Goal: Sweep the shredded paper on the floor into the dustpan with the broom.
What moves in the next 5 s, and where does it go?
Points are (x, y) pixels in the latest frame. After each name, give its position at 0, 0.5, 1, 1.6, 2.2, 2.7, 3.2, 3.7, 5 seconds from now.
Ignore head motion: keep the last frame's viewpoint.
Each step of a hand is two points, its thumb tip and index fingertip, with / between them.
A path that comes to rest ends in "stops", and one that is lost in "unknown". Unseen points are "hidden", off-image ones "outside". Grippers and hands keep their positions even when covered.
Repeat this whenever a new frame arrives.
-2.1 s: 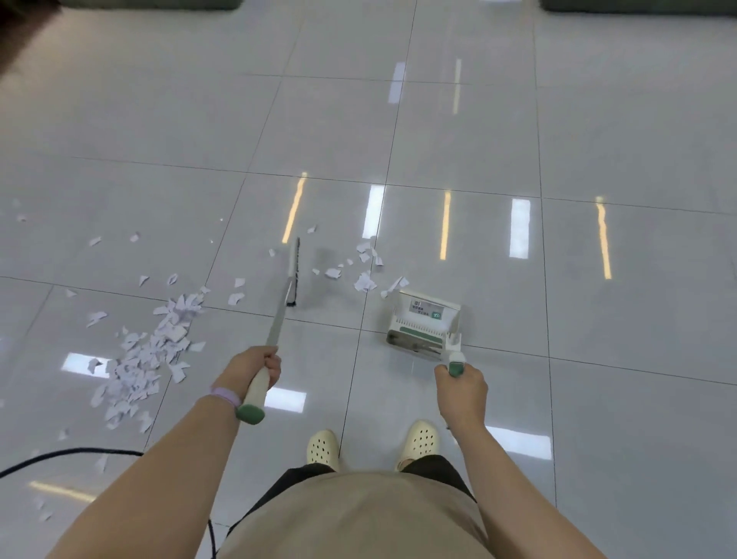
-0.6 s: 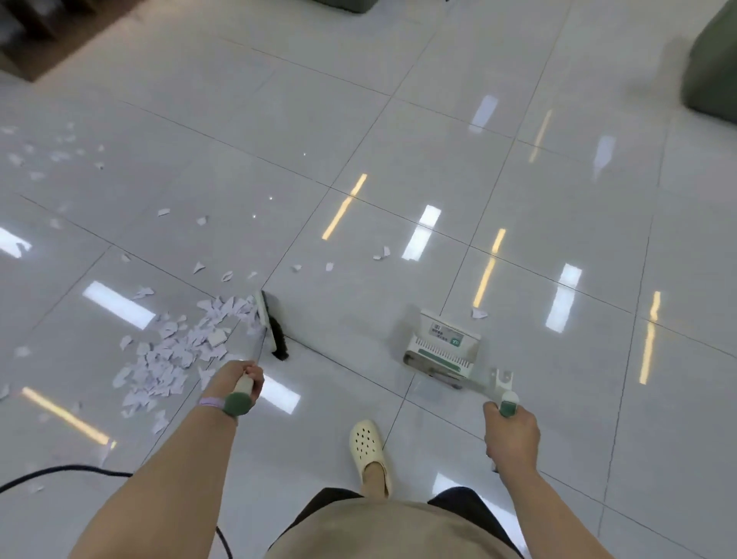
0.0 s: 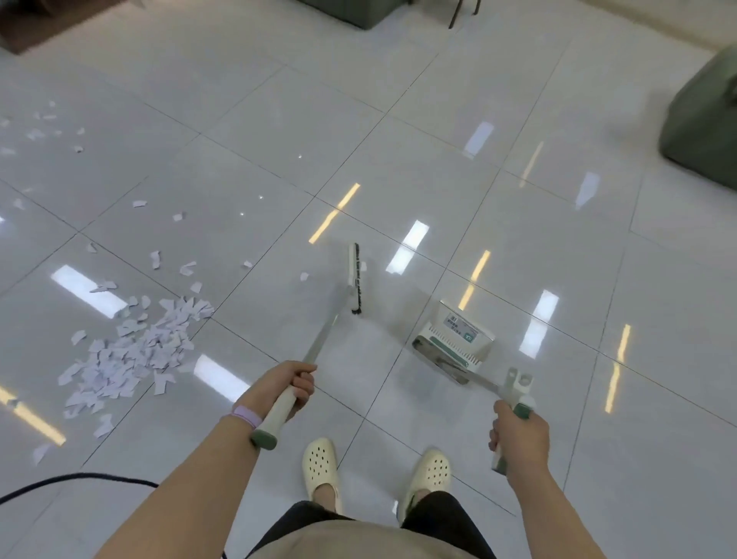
white and green broom: (326, 331) (533, 357) (433, 311) (217, 259) (359, 218) (378, 205) (342, 165) (420, 134) (143, 110)
white long-handled dustpan: (455, 343) (586, 402) (558, 340) (353, 243) (427, 194) (466, 189) (409, 155) (466, 127) (233, 68)
left hand: (317, 374)/(307, 373) (509, 376)/(509, 373) (409, 324)/(409, 320) (226, 288)/(226, 281) (347, 242)/(346, 243) (369, 220)/(368, 216) (351, 193)/(352, 186) (415, 150)/(413, 150) (164, 127)/(159, 122)
right hand: (497, 411)/(495, 414) (627, 422)/(636, 425) (565, 354)/(558, 354) (401, 279)/(402, 277) (445, 221)/(442, 225) (471, 208)/(470, 211) (458, 184)/(463, 183) (481, 160)/(487, 158) (296, 80)/(299, 74)

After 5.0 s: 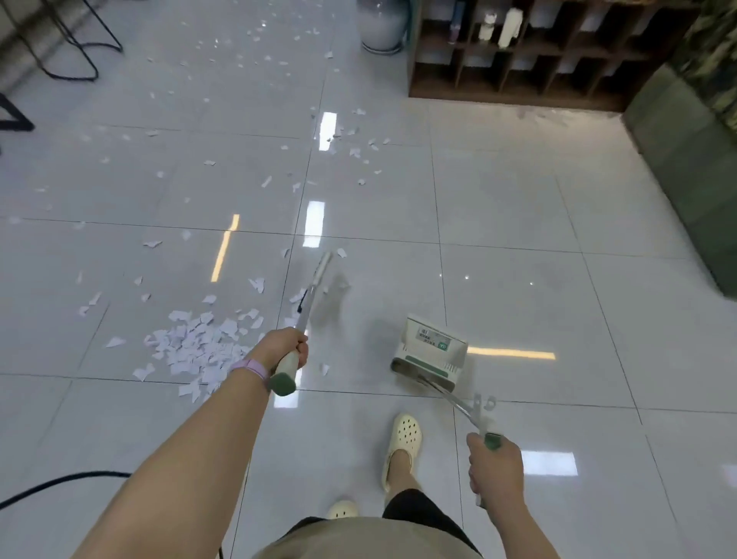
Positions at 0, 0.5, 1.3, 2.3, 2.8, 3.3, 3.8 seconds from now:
white and green broom: (304, 315) (367, 297) (228, 234) (269, 363) (293, 291) (253, 218) (235, 250)
white long-handled dustpan: (431, 355) (433, 295) (343, 231) (318, 242) (310, 218) (315, 187) (282, 218)
pile of shredded white paper: (201, 348) (201, 348) (201, 348) (201, 348) (201, 348) (191, 231) (191, 346)
left hand: (302, 343)/(301, 339) (348, 319)/(350, 323) (240, 267)/(243, 267) (290, 367)/(285, 367) (314, 284)/(308, 284) (266, 225)/(267, 231) (254, 263)/(257, 268)
right hand: (476, 449)/(482, 456) (451, 320)/(455, 329) (381, 263)/(384, 266) (348, 233)/(358, 235) (342, 215)/(349, 221) (372, 201)/(377, 198) (321, 221)/(326, 220)

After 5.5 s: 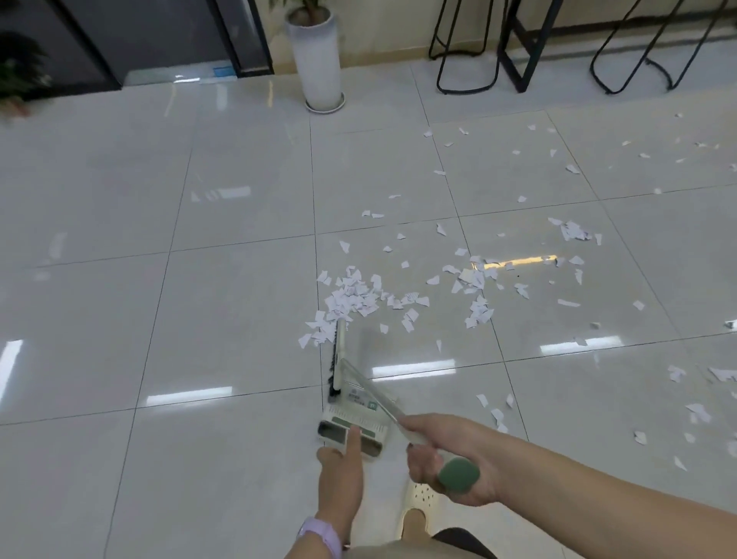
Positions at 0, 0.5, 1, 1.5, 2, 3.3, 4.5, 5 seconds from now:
white and green broom: (378, 399) (398, 429) (358, 538) outside (364, 531) (652, 423) (558, 388) (316, 344)
white long-handled dustpan: (357, 418) (306, 461) outside outside outside (346, 556) (386, 454) (231, 396)
left hand: (370, 426)/(356, 455) (228, 504)/(225, 529) outside outside outside outside (319, 523)/(321, 543) (175, 437)/(176, 458)
right hand: (399, 430)/(406, 454) (447, 483)/(472, 495) (435, 558)/(446, 554) outside (451, 519)/(459, 535) outside (638, 443)/(629, 437) (364, 355)/(362, 354)

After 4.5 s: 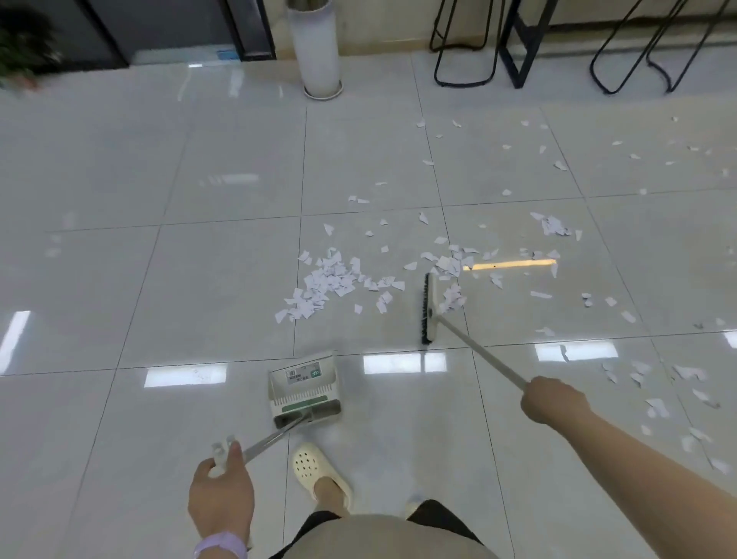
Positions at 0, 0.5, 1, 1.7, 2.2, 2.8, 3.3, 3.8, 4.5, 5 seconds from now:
white and green broom: (478, 349) (259, 298) (277, 267) (477, 237) (483, 213) (285, 191) (301, 186) (459, 171) (488, 163) (355, 155)
white long-handled dustpan: (304, 393) (171, 334) (181, 316) (328, 221) (365, 203) (246, 208) (236, 192) (329, 143) (370, 128) (297, 163)
pile of shredded white paper: (326, 282) (326, 282) (326, 282) (472, 215) (563, 310) stops
left hand: (228, 441)/(232, 462) (113, 363)/(114, 382) (118, 350)/(119, 370) (274, 228)/(270, 244) (294, 204)/(293, 227) (197, 222)/(195, 237) (194, 203)/(192, 218) (288, 145)/(285, 157) (319, 126)/(315, 140) (243, 164)/(242, 185)
right hand: (538, 398)/(535, 395) (301, 309)/(301, 310) (306, 288)/(310, 288) (503, 262)/(506, 269) (517, 240)/(517, 246) (316, 206)/(318, 210) (330, 203)/(333, 208) (477, 185)/(482, 195) (509, 185)/(512, 195) (389, 178)/(392, 181)

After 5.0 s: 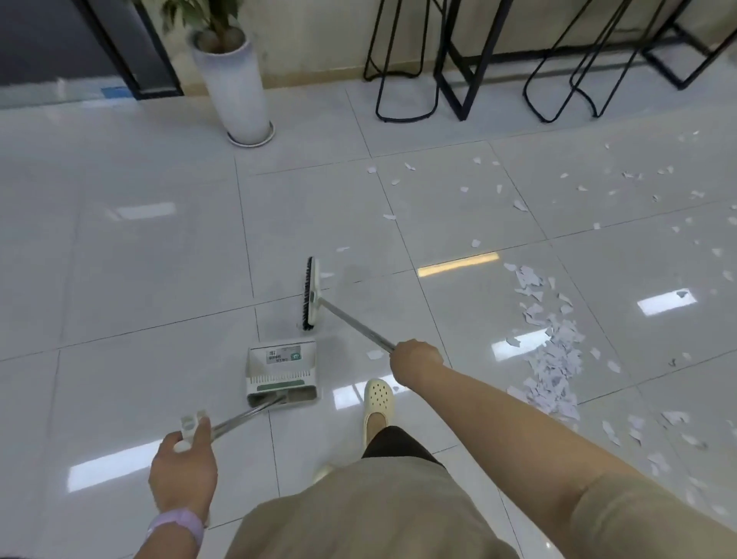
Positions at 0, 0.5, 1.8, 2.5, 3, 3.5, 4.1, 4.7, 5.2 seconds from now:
white and green broom: (354, 324) (422, 397) (371, 239) (368, 207) (506, 202) (540, 188) (357, 197) (513, 205) (514, 169)
white long-handled dustpan: (282, 372) (248, 445) (310, 260) (273, 221) (388, 161) (434, 123) (299, 161) (368, 179) (433, 146)
left hand: (202, 415)/(205, 443) (200, 465)/(190, 488) (274, 271)/(275, 289) (237, 230)/(233, 242) (355, 153)/(348, 167) (389, 123)/(384, 139) (277, 163)/(273, 180) (340, 179)/(335, 195) (390, 143)/(386, 164)
right hand: (411, 363)/(410, 355) (478, 438)/(476, 432) (418, 262)/(419, 265) (401, 223)/(403, 227) (529, 220)/(532, 229) (565, 213)/(570, 221) (400, 211)/(398, 216) (530, 223)/(533, 230) (542, 191)/(541, 198)

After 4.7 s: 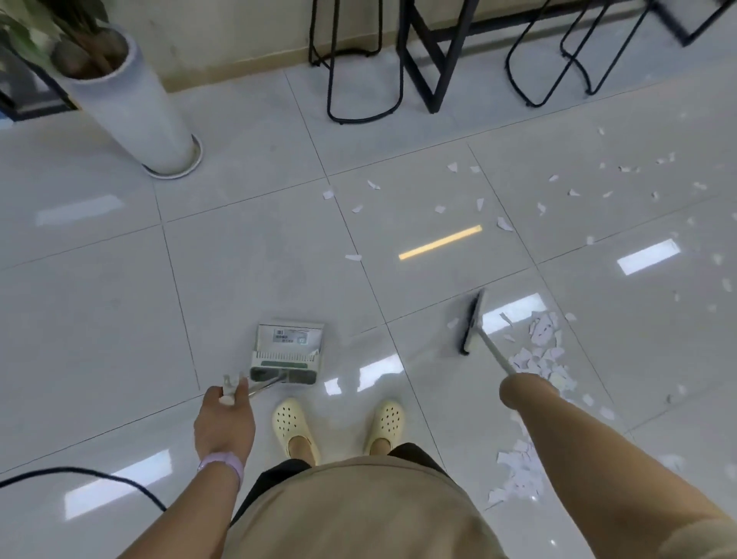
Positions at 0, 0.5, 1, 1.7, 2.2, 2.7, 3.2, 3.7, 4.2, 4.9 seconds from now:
white and green broom: (493, 349) (493, 295) (310, 231) (369, 162) (407, 117) (299, 103) (331, 125) (456, 113) (427, 60) (559, 75)
white long-handled dustpan: (287, 353) (376, 292) (237, 239) (289, 198) (339, 139) (274, 119) (245, 107) (292, 86) (383, 56) (473, 38)
left hand: (239, 377)/(238, 397) (309, 313)/(308, 338) (185, 259)/(188, 282) (247, 203)/(245, 222) (277, 152)/(277, 173) (229, 127)/(225, 142) (204, 108)/(199, 125) (260, 79)/(252, 95) (336, 44)/(330, 62) (426, 13)/(416, 28)
right hand: (517, 393)/(521, 389) (532, 343)/(530, 338) (359, 251)/(358, 254) unknown

